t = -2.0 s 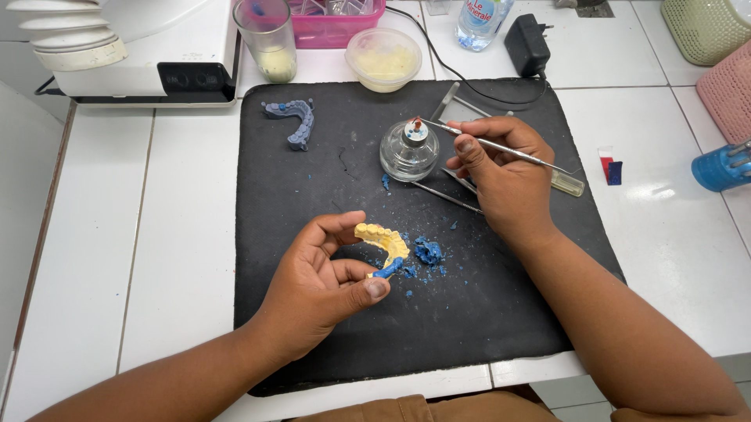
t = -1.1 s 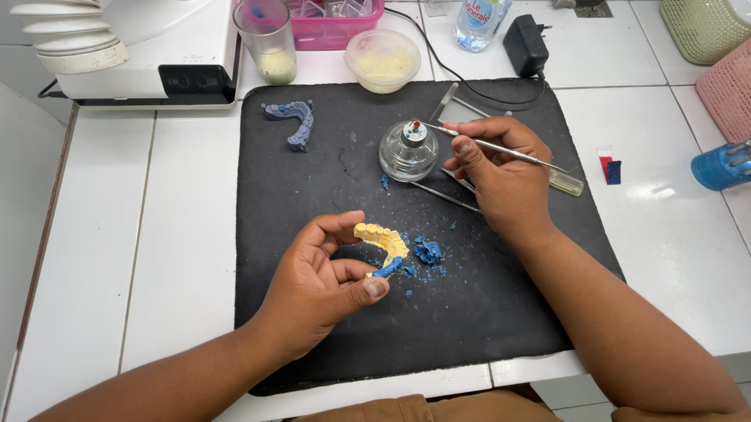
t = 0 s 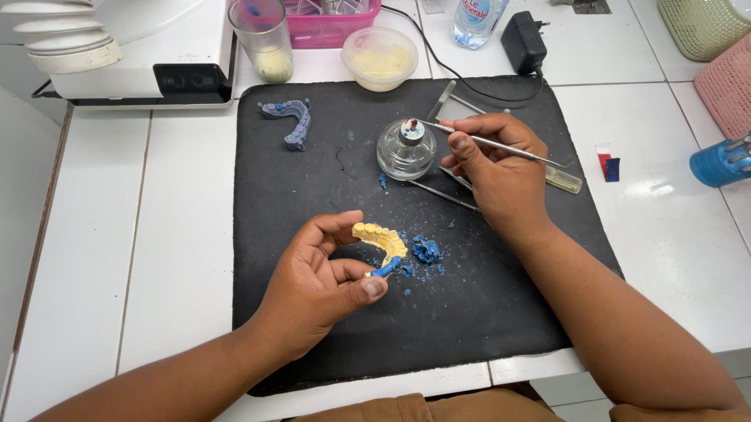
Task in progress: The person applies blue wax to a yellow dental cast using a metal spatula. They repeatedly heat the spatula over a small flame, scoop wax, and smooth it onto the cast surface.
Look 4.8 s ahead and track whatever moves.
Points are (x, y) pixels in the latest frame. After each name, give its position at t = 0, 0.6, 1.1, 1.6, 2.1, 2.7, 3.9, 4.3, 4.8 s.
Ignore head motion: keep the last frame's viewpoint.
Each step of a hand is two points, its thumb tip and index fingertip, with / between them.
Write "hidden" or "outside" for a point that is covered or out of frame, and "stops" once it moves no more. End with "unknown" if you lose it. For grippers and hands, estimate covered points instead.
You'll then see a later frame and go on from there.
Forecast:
yellow dental cast: (390, 240) (376, 234) (378, 235) (380, 235) (382, 235) (381, 240) (382, 259) stops
double-ended metal wax spatula: (489, 142) (497, 183) (491, 190) (516, 156) (496, 138) (507, 133) (512, 284) stops
left hand: (375, 280)/(360, 220) (361, 270)/(347, 209) (364, 270)/(348, 210) (365, 271)/(349, 209) (366, 271)/(352, 212) (365, 273)/(353, 215) (345, 264)/(367, 239) (348, 269)/(369, 240) (352, 270)/(370, 240)
right hand: (454, 136)/(455, 129) (464, 209)/(473, 204) (458, 218)/(468, 212) (474, 163)/(480, 157) (460, 128)/(463, 124) (474, 124)/(475, 120) (451, 282)/(468, 275) stops

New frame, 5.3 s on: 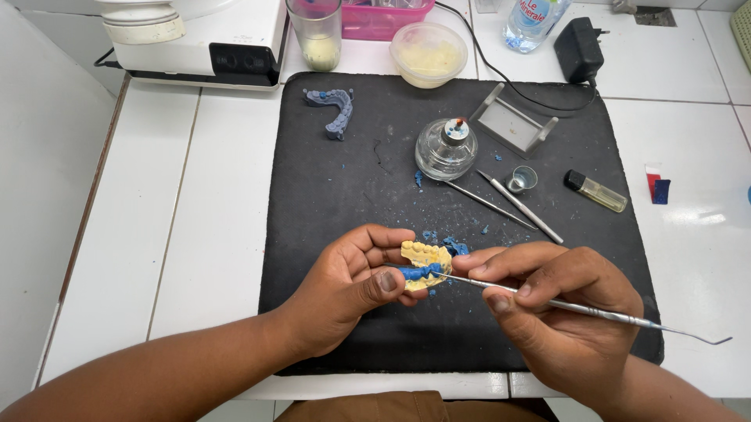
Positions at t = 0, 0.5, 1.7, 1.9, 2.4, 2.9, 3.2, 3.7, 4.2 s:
double-ended metal wax spatula: (575, 307) (577, 309) (574, 214) (564, 204) (550, 206) (552, 205) (588, 204) (562, 210) (569, 199)
lump of blue wax: (456, 247) (456, 247) (456, 247) (456, 247) (456, 247) (456, 247) (470, 246) (449, 240) (465, 195)
left hand: (397, 267)/(413, 239) (397, 268)/(413, 240) (407, 324)/(394, 233) (408, 323)/(396, 233) (406, 304)/(392, 223) (408, 307)/(393, 226) (406, 304)/(393, 225) (406, 304)/(396, 225) (413, 295)/(398, 215)
right hand: (500, 296)/(525, 292) (499, 298)/(525, 291) (514, 210)/(530, 207) (504, 211)/(516, 207) (498, 223)/(517, 220) (499, 224)/(518, 220) (522, 219)/(542, 215) (509, 236)/(527, 231) (514, 196)/(526, 191)

